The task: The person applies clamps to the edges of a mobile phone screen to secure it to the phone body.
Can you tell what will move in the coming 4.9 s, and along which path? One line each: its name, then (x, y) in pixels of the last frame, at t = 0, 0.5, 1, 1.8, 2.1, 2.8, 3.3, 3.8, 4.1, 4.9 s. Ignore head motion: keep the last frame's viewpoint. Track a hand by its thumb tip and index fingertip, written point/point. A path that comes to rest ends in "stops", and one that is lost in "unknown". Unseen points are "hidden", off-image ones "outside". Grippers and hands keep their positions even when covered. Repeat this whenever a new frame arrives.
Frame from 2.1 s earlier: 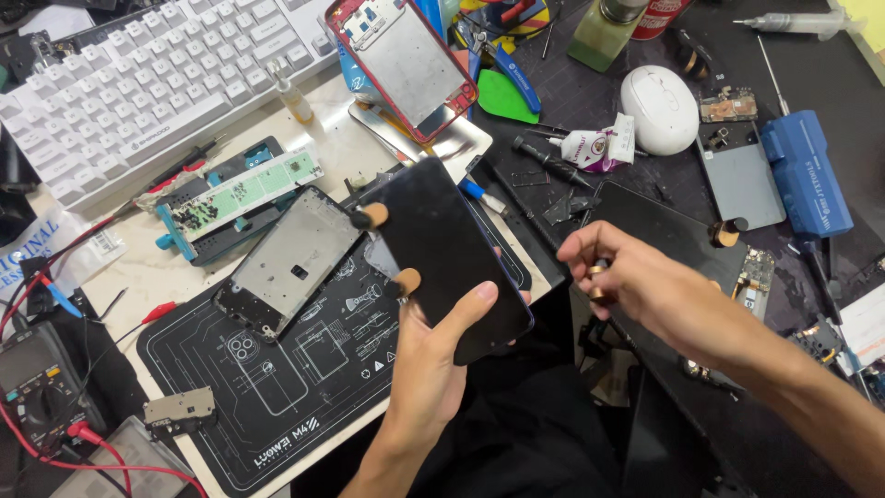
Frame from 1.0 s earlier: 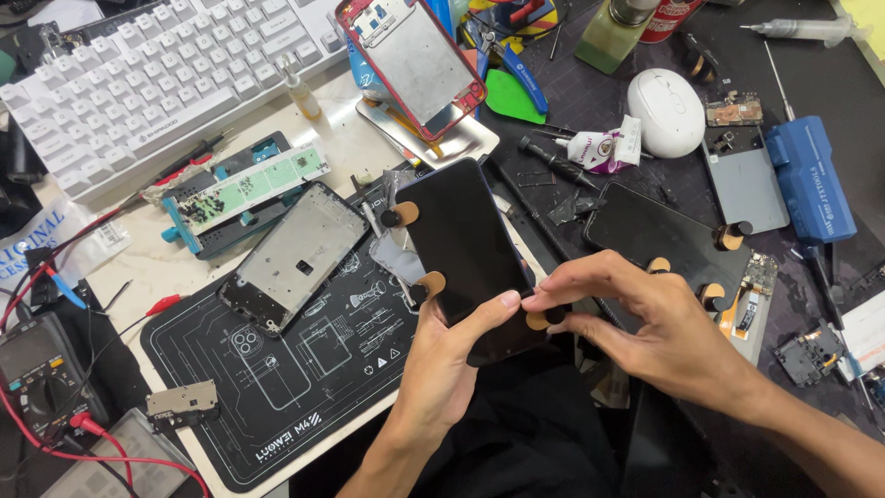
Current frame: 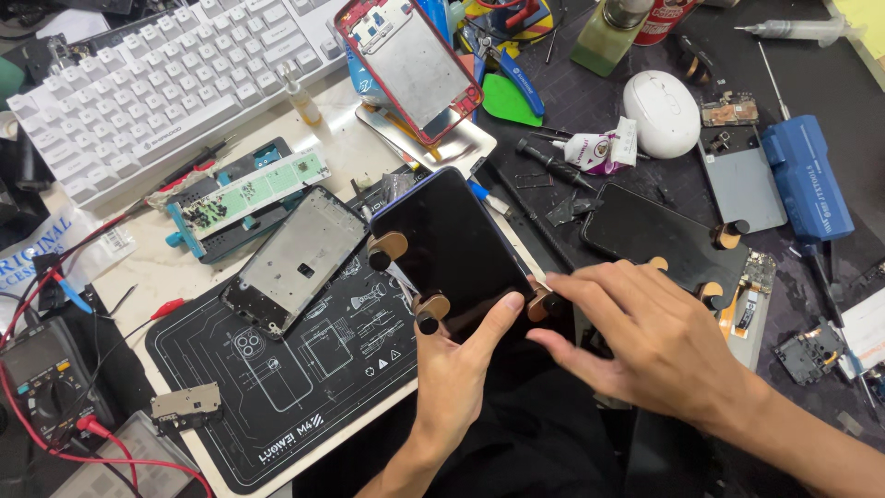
blue-edged smartphone: (454, 257) (473, 258) (502, 253) (527, 251) (567, 257) (587, 235) stops
gold clamp with black knob: (545, 306) (561, 305) (588, 294) (611, 302) (639, 319) (656, 300) (658, 310) stops
left hand: (515, 301)/(508, 278) (533, 302)/(524, 301) (564, 298)/(563, 303) (585, 298)/(584, 292) (611, 306)/(580, 267) (635, 287)/(588, 243) (631, 295)/(621, 253) (632, 297)/(625, 247) (633, 296)/(624, 247) (632, 290)/(620, 243)
right hand: (543, 336)/(563, 296) (566, 319)/(590, 307) (586, 315)/(624, 308) (622, 310)/(666, 302) (776, 203)/(799, 235) (732, 228)/(776, 237) (662, 285)/(697, 280) (669, 298)/(697, 272) (672, 291)/(709, 275) (670, 297)/(686, 258)

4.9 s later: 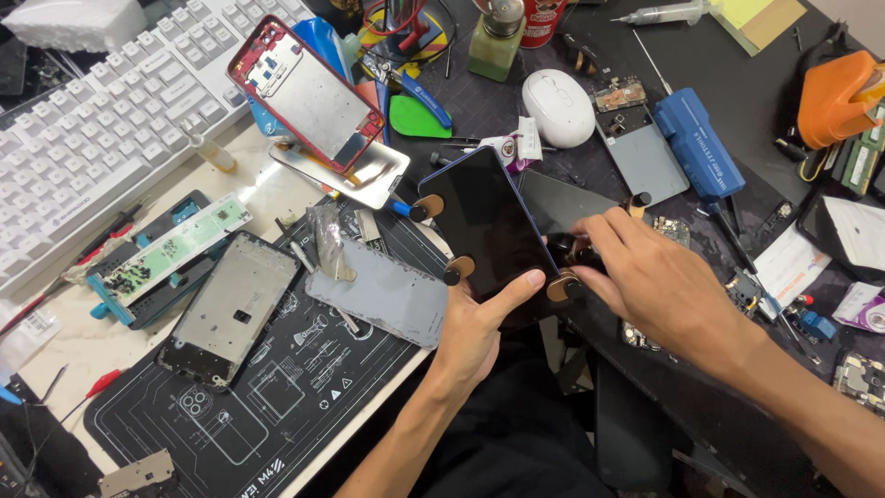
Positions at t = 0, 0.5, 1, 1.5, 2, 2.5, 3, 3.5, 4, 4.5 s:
gold clamp with black knob: (564, 289) (562, 284) (563, 282) (564, 282) (565, 279) (566, 276) (567, 277) (570, 277) (564, 272) (560, 268)
left hand: (537, 278)/(523, 236) (536, 275)/(527, 235) (538, 272)/(526, 229) (538, 273)/(521, 230) (539, 271)/(523, 227) (539, 270)/(521, 227) (539, 268)/(521, 225) (542, 270)/(523, 227) (537, 264)/(526, 230) (533, 260)/(525, 230)
right hand: (578, 278)/(584, 239) (577, 271)/(575, 244) (579, 275)/(590, 238) (578, 264)/(609, 235) (581, 269)/(605, 240) (587, 269)/(595, 236) (580, 266)/(603, 239) (578, 265)/(579, 216) (581, 268)/(577, 223) (586, 280)/(572, 228)

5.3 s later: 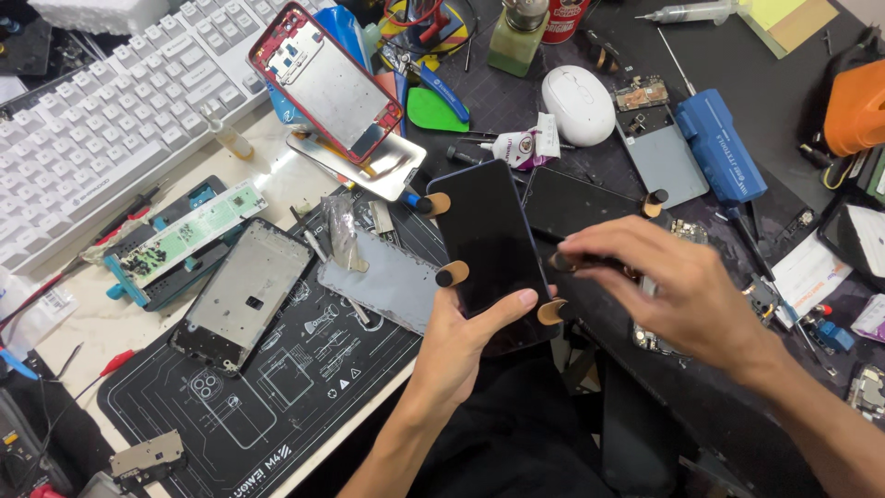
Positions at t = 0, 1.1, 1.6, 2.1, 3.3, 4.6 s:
blue-edged smartphone: (494, 256) (488, 260) (491, 268) (493, 272) (504, 276) (510, 277)
gold clamp with black knob: (571, 261) (544, 267) stops
left hand: (533, 297)/(531, 265) (531, 309)/(519, 273) (525, 310)/(526, 289) (517, 304)/(522, 286) (522, 303)/(524, 287) (521, 300)/(516, 263)
right hand: (590, 277)/(571, 241) (560, 290)/(547, 254) (547, 289)/(568, 276) (554, 282)/(566, 291) (559, 270)/(552, 296) (557, 281)/(568, 300)

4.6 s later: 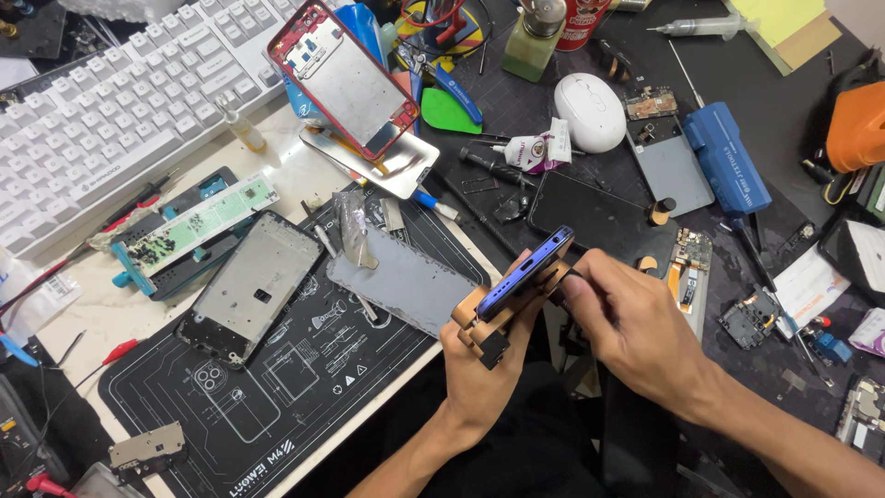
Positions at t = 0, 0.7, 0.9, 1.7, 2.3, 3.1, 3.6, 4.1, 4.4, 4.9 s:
blue-edged smartphone: (524, 281) (520, 286) (522, 284) (510, 270) (509, 273) (555, 333) (584, 337) (590, 320) (582, 319) (570, 317)
gold clamp with black knob: hidden hidden hidden hidden hidden (623, 393) (649, 381) (659, 360) (655, 358) (646, 351)
gold clamp with black knob: (559, 278) (554, 278) (555, 275) (557, 274) (559, 280) (606, 330) (617, 323) (631, 306) (625, 303) (611, 300)
gold clamp with black knob: (662, 210) (662, 210) (662, 210) (662, 210) (662, 210) (662, 210) (662, 210) (662, 218) (647, 227) (640, 226)
black smartphone: (603, 221) (603, 221) (603, 221) (603, 221) (603, 221) (603, 221) (603, 221) (602, 227) (589, 231) (581, 232)
left hand: (534, 304)/(532, 267) (532, 304)/(530, 263) (535, 306)/(531, 271) (533, 307)/(539, 289) (543, 310)/(547, 292) (530, 352)/(561, 300) (577, 307)/(594, 261) (591, 291)/(605, 248) (585, 290)/(599, 246) (570, 289)/(583, 242)
right hand: (571, 286)/(581, 305) (563, 282)/(567, 309) (550, 302)/(561, 288) (555, 293)/(574, 260) (566, 274)/(582, 264) (583, 296)/(594, 319) (671, 203)/(686, 216) (658, 201)/(685, 224) (644, 209)/(658, 230) (630, 219)/(660, 222)

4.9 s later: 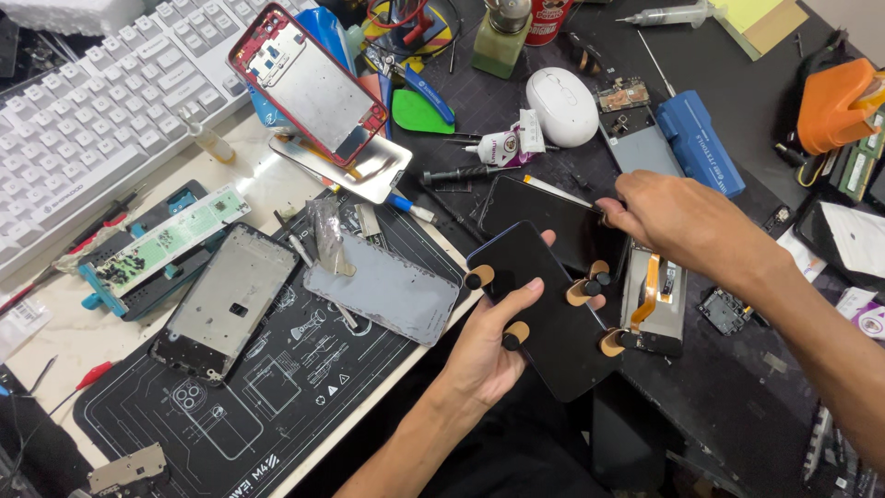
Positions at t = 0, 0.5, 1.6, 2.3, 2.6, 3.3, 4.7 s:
blue-edged smartphone: (543, 311) (530, 305) (532, 305) (528, 306) (527, 306) (527, 307) (488, 315)
gold clamp with black knob: (618, 342) (603, 327) (605, 332) (601, 331) (600, 333) (600, 337) hidden
gold clamp with black knob: (582, 292) (563, 278) (571, 284) (566, 284) (565, 286) (567, 287) hidden
gold clamp with black knob: (611, 216) (599, 215) (598, 215) (596, 214) (600, 212) (638, 186) (519, 273)
black smartphone: (552, 225) (539, 212) (543, 211) (538, 211) stops
left hand: (541, 283)/(554, 235) (521, 275)/(530, 227) (528, 280)/(538, 229) (523, 280)/(530, 230) (522, 279)/(531, 231) (524, 283)/(532, 232) (515, 326)/(478, 248)
right hand: (600, 210)/(631, 211) (625, 224)/(605, 208) (603, 220)/(599, 198) (595, 225)/(587, 188) (582, 221)/(617, 202) (604, 197)/(635, 188) (538, 278)/(541, 275)

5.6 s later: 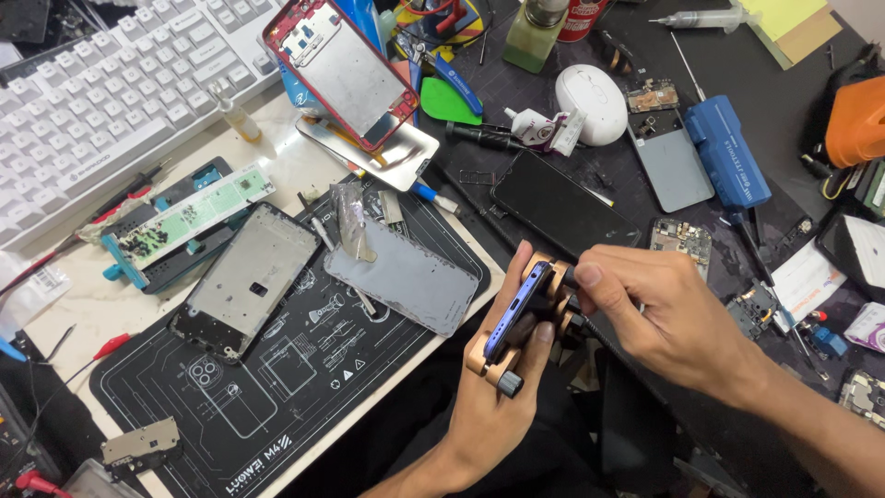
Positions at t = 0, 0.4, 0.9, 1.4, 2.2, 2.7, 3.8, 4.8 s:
blue-edged smartphone: (521, 314) (526, 322) (531, 326) (529, 326) (530, 327) (501, 319) (483, 310) (479, 302)
gold clamp with black knob: hidden hidden hidden hidden hidden hidden (566, 296) (551, 272)
gold clamp with black knob: hidden hidden hidden hidden hidden (551, 294) (526, 276) (515, 259)
gold clamp with black knob: (557, 274) (554, 276) (556, 281) (556, 281) (559, 282) (519, 263) (467, 250) (459, 238)
left hand: (551, 326)/(517, 245) (550, 332)/(521, 249) (555, 335)/(528, 254) (554, 336)/(526, 255) (556, 335)/(526, 257) (520, 325)/(538, 302) (486, 309)/(473, 249) (486, 306)/(495, 276)
right hand: (575, 285)/(589, 287) (571, 300)/(584, 272) (576, 302)/(590, 268) (580, 299)/(602, 285) (583, 301)/(602, 294) (558, 308)/(581, 289) (572, 317)/(602, 288) (526, 402)/(553, 358)

